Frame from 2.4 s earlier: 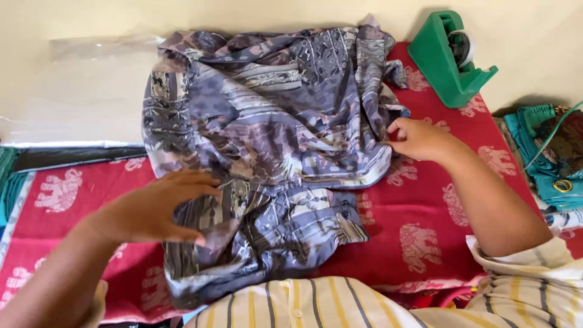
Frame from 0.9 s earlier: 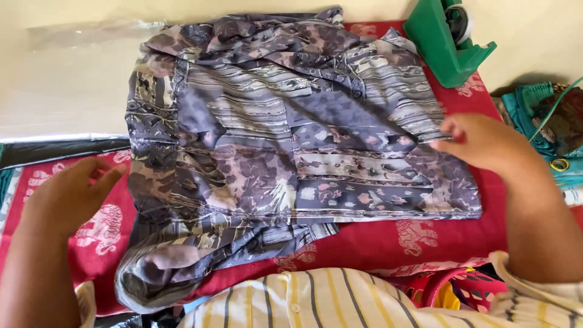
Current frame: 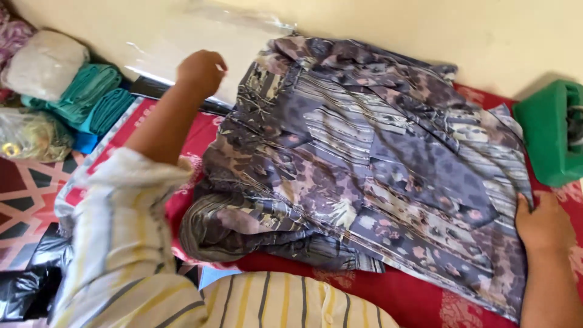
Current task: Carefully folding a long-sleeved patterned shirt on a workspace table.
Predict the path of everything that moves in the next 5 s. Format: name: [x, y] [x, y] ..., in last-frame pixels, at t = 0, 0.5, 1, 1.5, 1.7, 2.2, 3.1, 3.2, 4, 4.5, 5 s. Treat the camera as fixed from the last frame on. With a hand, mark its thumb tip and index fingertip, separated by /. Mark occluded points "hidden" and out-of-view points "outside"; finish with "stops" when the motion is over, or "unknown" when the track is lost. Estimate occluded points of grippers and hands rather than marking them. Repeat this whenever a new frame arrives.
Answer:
grey-purple patterned long-sleeved shirt: [364, 164] [361, 163] [370, 169] [374, 169] [371, 172] [373, 168] [351, 170] [352, 169] [370, 160] [374, 158] [367, 159]
left hand: [227, 74]/[225, 74] [250, 61]/[244, 58] [206, 69]/[194, 68] [214, 132]/[209, 131] [207, 168]/[202, 138] [206, 149]/[196, 119] [315, 57]/[311, 50] [308, 40]/[306, 40] [292, 1]/[292, 2] [297, 38]/[287, 12] [267, 45]/[251, 36]
right hand: [521, 197]/[534, 197] [523, 200]/[533, 204] [546, 208]/[552, 223] [548, 256]/[545, 250] [541, 278]/[549, 259] [546, 252]/[570, 230] [475, 119]/[480, 105] [486, 115]/[485, 106] [568, 77]/[570, 66] [471, 109]/[498, 88] [481, 112]/[502, 104]

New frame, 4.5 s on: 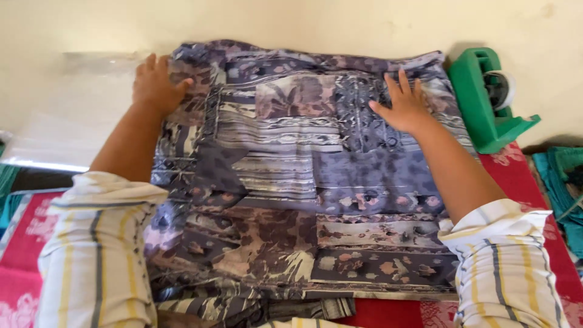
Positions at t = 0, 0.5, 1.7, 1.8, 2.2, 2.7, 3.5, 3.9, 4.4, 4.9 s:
grey-purple patterned long-sleeved shirt: [305, 173] [301, 174] [305, 164] [305, 164] [305, 164] [307, 156] [304, 163] stops
left hand: [189, 80]/[170, 56] [165, 92]/[144, 87] [248, 205]/[236, 161] [243, 212]/[232, 169] [207, 210]/[191, 170] [189, 219]/[180, 179] [224, 232]/[218, 183] [186, 228]/[171, 190] [189, 189]/[151, 147] [260, 175]/[244, 140]
right hand: [373, 101]/[389, 74] [384, 98]/[400, 84] [316, 197]/[323, 156] [327, 199]/[334, 159] [423, 182]/[440, 150] [495, 209]/[514, 225] [368, 214]/[369, 174] [425, 206]/[434, 172] [414, 178]/[444, 142] [326, 173]/[332, 138]

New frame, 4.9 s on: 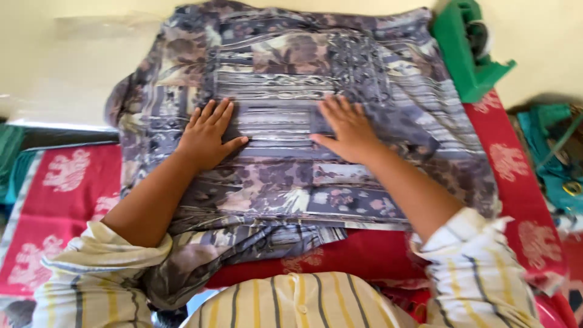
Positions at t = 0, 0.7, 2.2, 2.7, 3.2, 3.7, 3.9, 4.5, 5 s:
left hand: [246, 141]/[230, 105] [179, 133]/[152, 96] [238, 101]/[218, 70] [189, 85]/[162, 62] [242, 84]/[223, 54] [242, 83]/[241, 54] [257, 107]/[251, 73] [168, 166]/[157, 130] [223, 217]/[232, 177]
right hand: [314, 139]/[321, 104] [390, 116]/[421, 90] [272, 88]/[284, 62] [275, 89]/[288, 62] [304, 90]/[308, 62] [368, 70]/[385, 49] [323, 112]/[334, 76] [423, 149]/[446, 124] [356, 207]/[354, 165]

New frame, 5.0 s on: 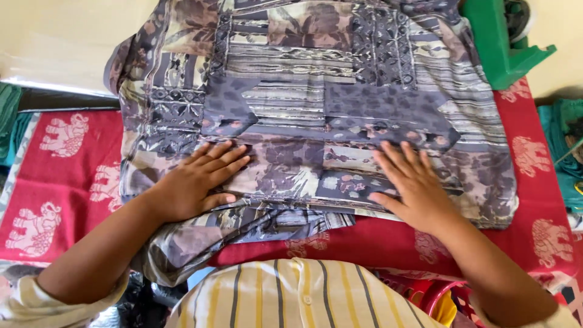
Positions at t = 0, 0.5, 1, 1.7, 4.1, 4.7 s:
grey-purple patterned long-sleeved shirt: [310, 108] [320, 116] [321, 117] [331, 93] [313, 70] [303, 72]
left hand: [237, 200]/[248, 159] [133, 207]/[154, 171] [133, 204]/[143, 192] [150, 56]/[144, 71] [143, 94]/[133, 86] [129, 100]/[150, 85]
right hand: [375, 199]/[377, 155] [463, 228]/[465, 182] [486, 229]/[476, 224] [482, 94]/[484, 90] outside [472, 92]/[467, 68]

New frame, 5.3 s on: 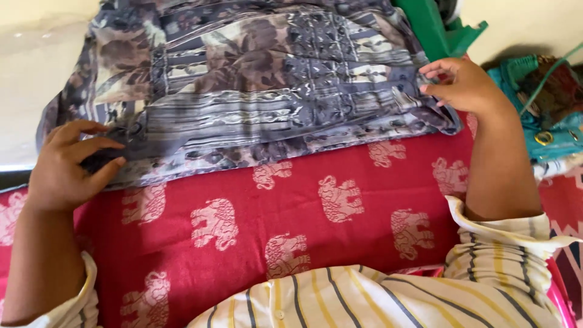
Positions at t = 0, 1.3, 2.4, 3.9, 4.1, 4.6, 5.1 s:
grey-purple patterned long-sleeved shirt: [251, 91] [233, 92] [238, 92] [238, 93] [239, 93] [234, 93] [244, 89]
left hand: [119, 158]/[119, 144] [160, 190]/[157, 176] [162, 192]/[159, 179] [164, 194]/[161, 182] [163, 193]/[161, 182] [149, 192]/[155, 181] [84, 191]/[91, 177]
right hand: [424, 88]/[421, 74] [459, 97]/[458, 88] [450, 109]/[455, 105] [467, 81]/[470, 80] [462, 85]/[466, 84] [456, 109]/[453, 103] [431, 122]/[423, 118]

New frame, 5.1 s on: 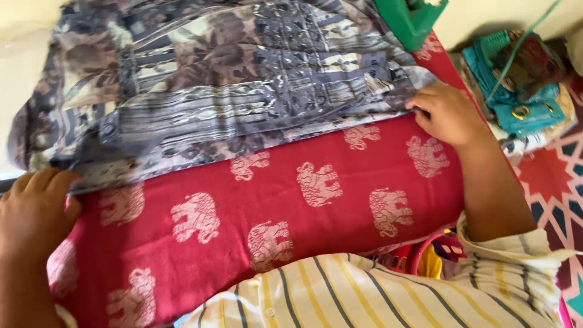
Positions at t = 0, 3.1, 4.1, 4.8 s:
grey-purple patterned long-sleeved shirt: [228, 87] [250, 136] [255, 125] [232, 99]
right hand: [416, 111]/[408, 107] [425, 71]/[441, 69] [379, 71]/[389, 67] [378, 76]/[390, 68]

